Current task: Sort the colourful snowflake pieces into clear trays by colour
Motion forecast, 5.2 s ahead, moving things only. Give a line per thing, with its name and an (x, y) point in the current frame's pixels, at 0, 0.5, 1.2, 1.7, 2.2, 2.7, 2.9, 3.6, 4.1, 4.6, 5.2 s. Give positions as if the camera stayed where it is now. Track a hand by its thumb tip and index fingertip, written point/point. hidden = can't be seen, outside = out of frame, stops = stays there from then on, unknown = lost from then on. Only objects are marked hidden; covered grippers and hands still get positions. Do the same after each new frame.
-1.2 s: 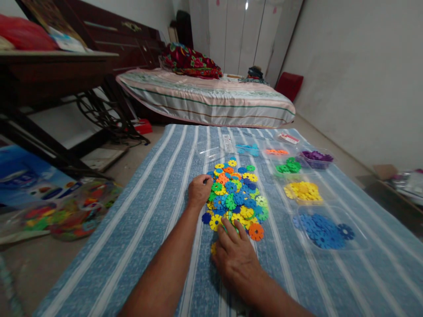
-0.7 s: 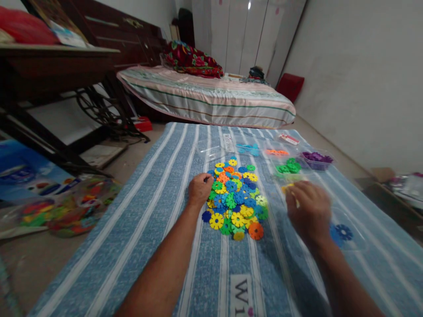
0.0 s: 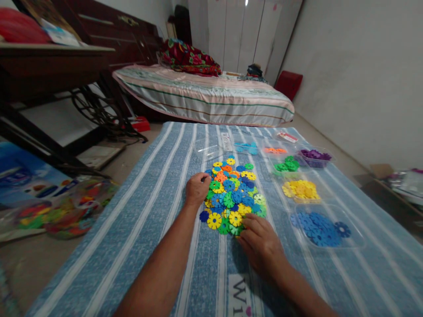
orange snowflake piece: (253, 230) (253, 230) (248, 242) (277, 139) hidden hidden hidden hidden hidden hidden hidden
yellow snowflake piece: (248, 222) (248, 222) (248, 222) (248, 222) (248, 222) (249, 224) (248, 221) (293, 193) hidden hidden hidden
yellow snowflake piece: hidden hidden hidden hidden hidden hidden hidden hidden hidden (241, 209) (292, 188)
right hand: (241, 235)/(239, 238) (278, 203)/(275, 203) (251, 237)/(253, 242) (282, 145)/(284, 144) (253, 220)/(250, 217) (247, 228)/(245, 215) (249, 224)/(244, 221) (285, 188)/(283, 190) (246, 215)/(245, 210) (242, 213)/(240, 212) (284, 187)/(278, 186)

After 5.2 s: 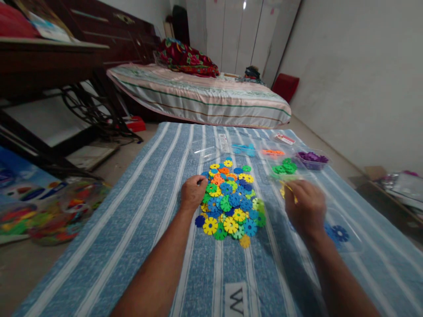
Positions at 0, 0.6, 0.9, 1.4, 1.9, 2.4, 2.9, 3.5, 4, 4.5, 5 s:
yellow snowflake piece: (239, 216) (237, 217) (240, 214) (291, 194) hidden hidden hidden hidden hidden hidden hidden
green snowflake piece: hidden hidden hidden (240, 218) (239, 216) (266, 182) hidden hidden hidden hidden hidden
yellow snowflake piece: (231, 225) (231, 225) (231, 225) (231, 225) (231, 225) (231, 225) (231, 225) (230, 225) (231, 226) (295, 193) hidden
right hand: (283, 191)/(277, 190) (239, 221)/(235, 221) (244, 219)/(238, 220) (283, 191)/(280, 189) (243, 223)/(238, 223) (271, 184)/(268, 189) (247, 222)/(245, 224) (231, 233)/(227, 225) (232, 235)/(227, 232) (284, 190)/(283, 187) (237, 240)/(238, 233)

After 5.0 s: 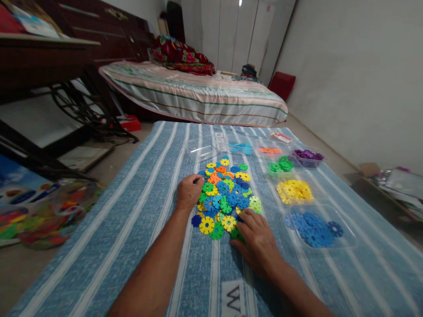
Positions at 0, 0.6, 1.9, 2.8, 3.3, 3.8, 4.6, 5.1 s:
green snowflake piece: (235, 232) (285, 165) hidden hidden hidden hidden hidden hidden
yellow snowflake piece: (229, 223) (229, 223) (229, 223) (227, 223) (233, 223) (291, 194) hidden hidden
green snowflake piece: hidden hidden hidden hidden hidden (236, 229) (235, 225) (281, 165)
right hand: (235, 239)/(234, 231) (278, 171)/(277, 169) (249, 227)/(244, 230) (226, 230)/(226, 222) (237, 227)/(229, 228) (286, 190)/(283, 191) (236, 229)/(236, 227) (275, 173)/(276, 172)

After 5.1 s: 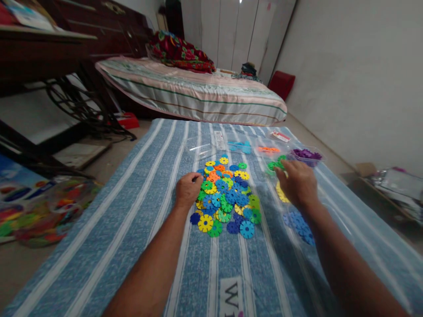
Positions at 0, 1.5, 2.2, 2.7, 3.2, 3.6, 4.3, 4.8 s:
green snowflake piece: hidden hidden hidden (228, 211) (281, 159) hidden hidden hidden
green snowflake piece: hidden hidden hidden hidden hidden hidden (225, 201) (236, 199)
right hand: (274, 172)/(275, 171) (286, 173)/(286, 172) (232, 219)/(231, 218) (234, 209)/(230, 212) (276, 167)/(273, 173) (246, 193)/(245, 199) (223, 207)/(225, 208) (243, 195)/(242, 203)

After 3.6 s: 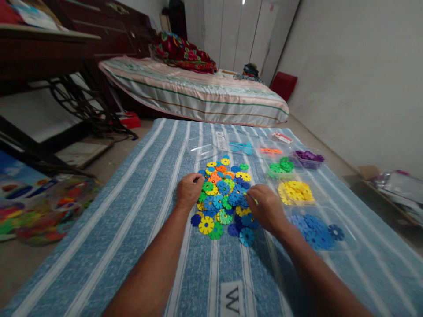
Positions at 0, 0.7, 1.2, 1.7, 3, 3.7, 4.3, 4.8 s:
green snowflake piece: hidden (226, 202) (238, 201) hidden hidden hidden hidden hidden
yellow snowflake piece: hidden hidden hidden hidden hidden (228, 215) (228, 226) (228, 226)
right hand: (247, 195)/(247, 201) (224, 209)/(226, 209) (244, 197)/(243, 205) (248, 194)/(249, 200) (231, 208)/(228, 213) (233, 213)/(236, 220) (235, 212)/(239, 217) (286, 161)/(285, 166)

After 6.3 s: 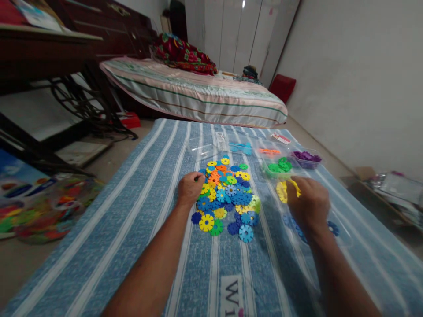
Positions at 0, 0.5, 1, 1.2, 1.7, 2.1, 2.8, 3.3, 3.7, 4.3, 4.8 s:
yellow snowflake piece: (207, 223) (206, 224) (249, 203) (268, 193) hidden hidden hidden hidden hidden hidden hidden
blue snowflake piece: hidden hidden hidden (254, 221) (256, 221) (257, 220) (276, 214) hidden hidden hidden hidden
light blue snowflake piece: (246, 233) (246, 233) (246, 233) (246, 233) (246, 233) (246, 233) (246, 233) (246, 233) (245, 234) (242, 240) (249, 135)
right hand: (285, 184)/(282, 185) (204, 235)/(207, 223) (228, 221)/(223, 227) (273, 197)/(269, 201) (252, 225)/(250, 224) (253, 223)/(253, 221) (282, 217)/(280, 219) (258, 232)/(256, 232) (248, 240)/(247, 233) (249, 239)/(249, 242) (257, 149)/(258, 146)

